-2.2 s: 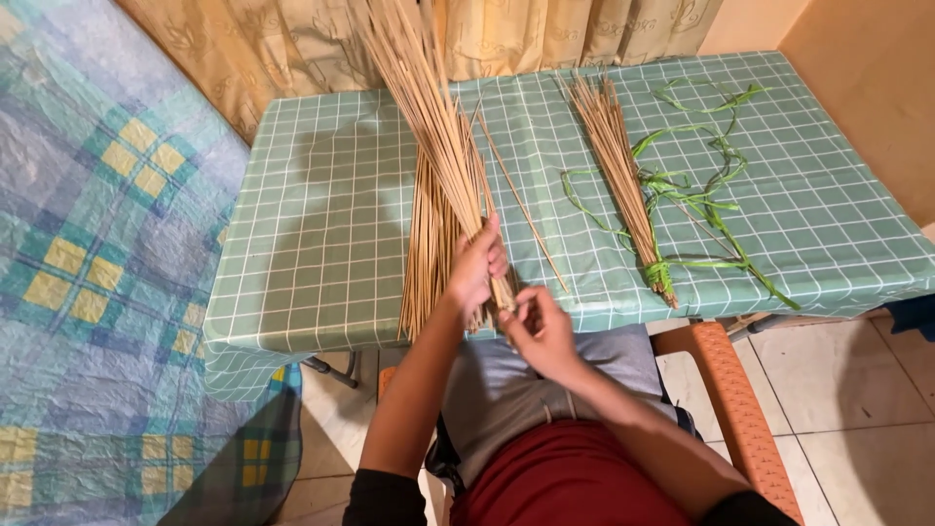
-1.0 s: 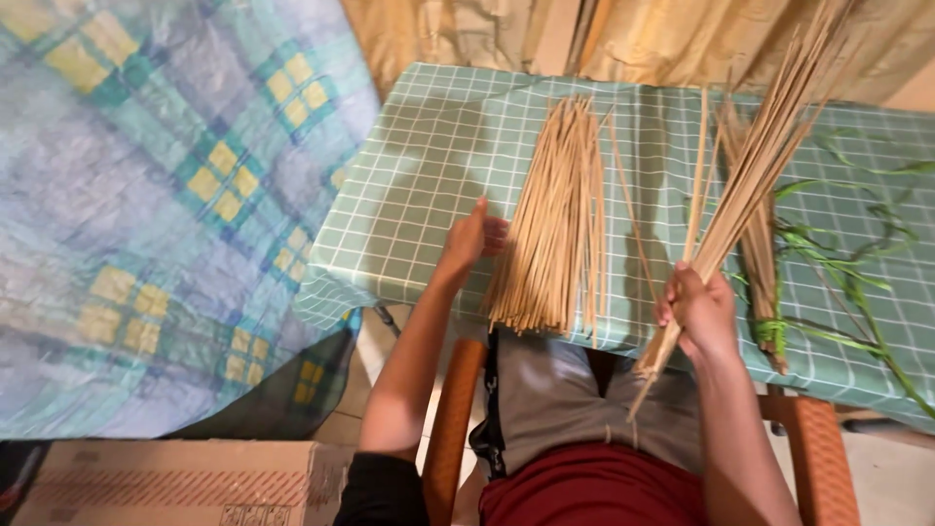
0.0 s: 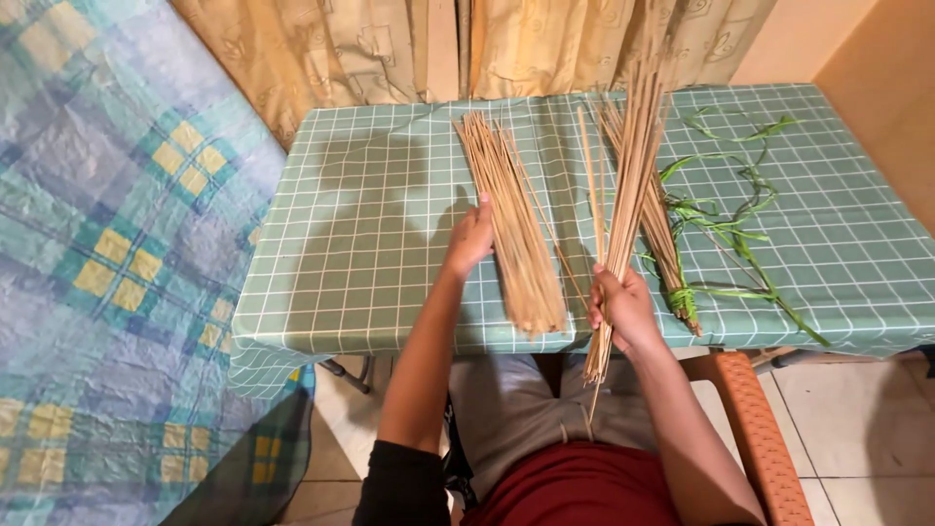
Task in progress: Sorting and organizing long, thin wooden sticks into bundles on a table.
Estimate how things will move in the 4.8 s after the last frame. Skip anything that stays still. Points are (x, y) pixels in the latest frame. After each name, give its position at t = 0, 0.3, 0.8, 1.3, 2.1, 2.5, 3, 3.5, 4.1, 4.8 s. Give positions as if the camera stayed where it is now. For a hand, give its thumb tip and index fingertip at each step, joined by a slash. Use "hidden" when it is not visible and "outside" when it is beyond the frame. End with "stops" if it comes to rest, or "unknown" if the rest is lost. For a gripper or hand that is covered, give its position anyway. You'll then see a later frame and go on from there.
slim bundle of wooden sticks: (630, 190) (630, 194) (580, 200) (546, 197) (460, 184) (488, 189) (507, 184) (528, 176) (494, 196) (506, 201)
large loose pile of wooden sticks: (513, 222) (538, 211) (540, 221) stops
left hand: (487, 191)/(489, 220) (521, 196)/(514, 210) (585, 307)/(557, 253) (570, 223)/(566, 239) (475, 171)/(493, 206) (521, 199)/(534, 233) (528, 202)/(545, 237) (554, 230)/(559, 258) (519, 239)/(527, 255) (488, 235)/(531, 255)
right hand: (601, 266)/(600, 280) (599, 267)/(599, 280) (565, 239)/(561, 251) (541, 279)/(573, 235) (668, 313)/(625, 281) (643, 289)/(614, 274) (556, 318)/(554, 306) (550, 339)/(548, 333) (521, 332)/(517, 327) (571, 280)/(577, 282)

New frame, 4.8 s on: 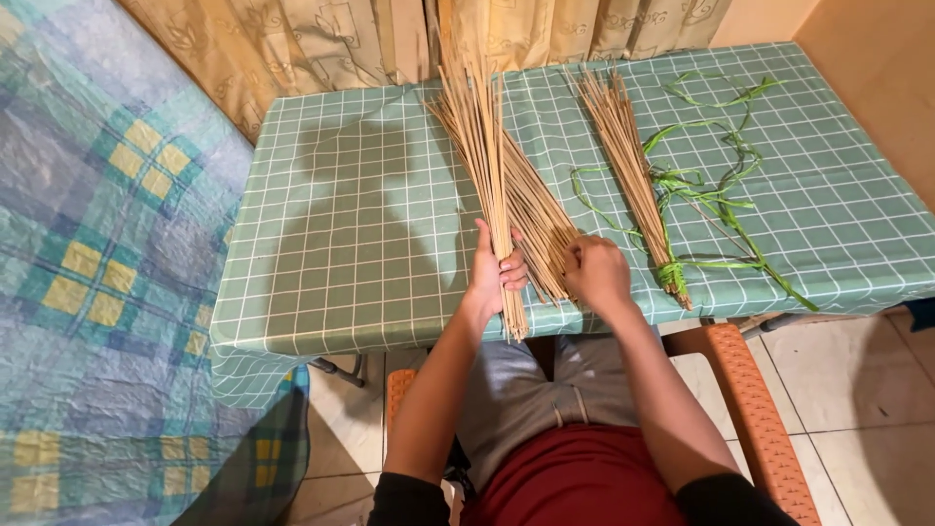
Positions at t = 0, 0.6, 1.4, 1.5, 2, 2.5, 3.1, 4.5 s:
left hand: (473, 219)/(518, 237) (469, 220)/(519, 238) (499, 228)/(522, 238) (499, 228)/(522, 237) (500, 229)/(522, 238) (514, 230)/(526, 236) (525, 229)/(513, 244) (509, 221)/(508, 243)
right hand: (560, 259)/(567, 261) (590, 268)/(587, 262) (602, 254)/(596, 242) (592, 264)/(587, 244) (594, 247)/(594, 254) (517, 280)/(526, 254) (503, 305)/(509, 284) (520, 345)/(528, 310)

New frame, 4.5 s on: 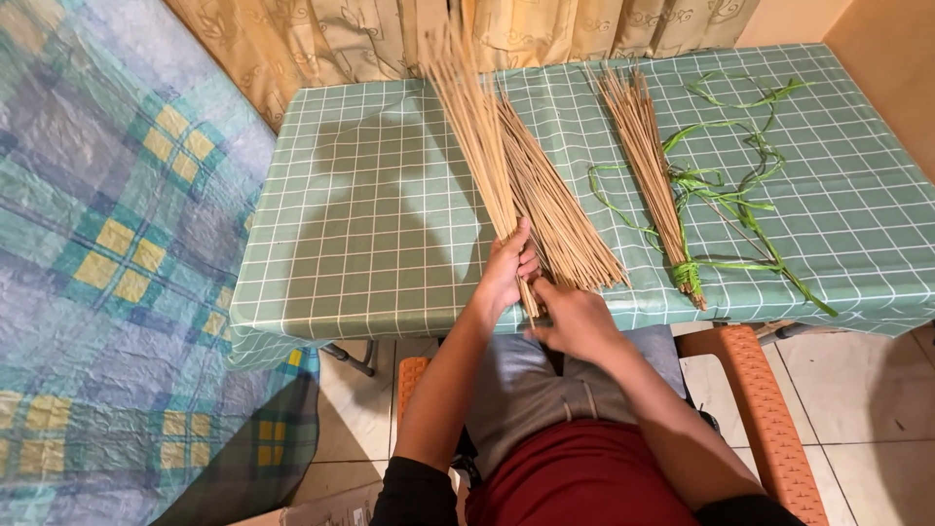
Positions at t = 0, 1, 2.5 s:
right hand: (531, 342)/(541, 306) (547, 278)/(554, 263) (531, 346)/(547, 315)

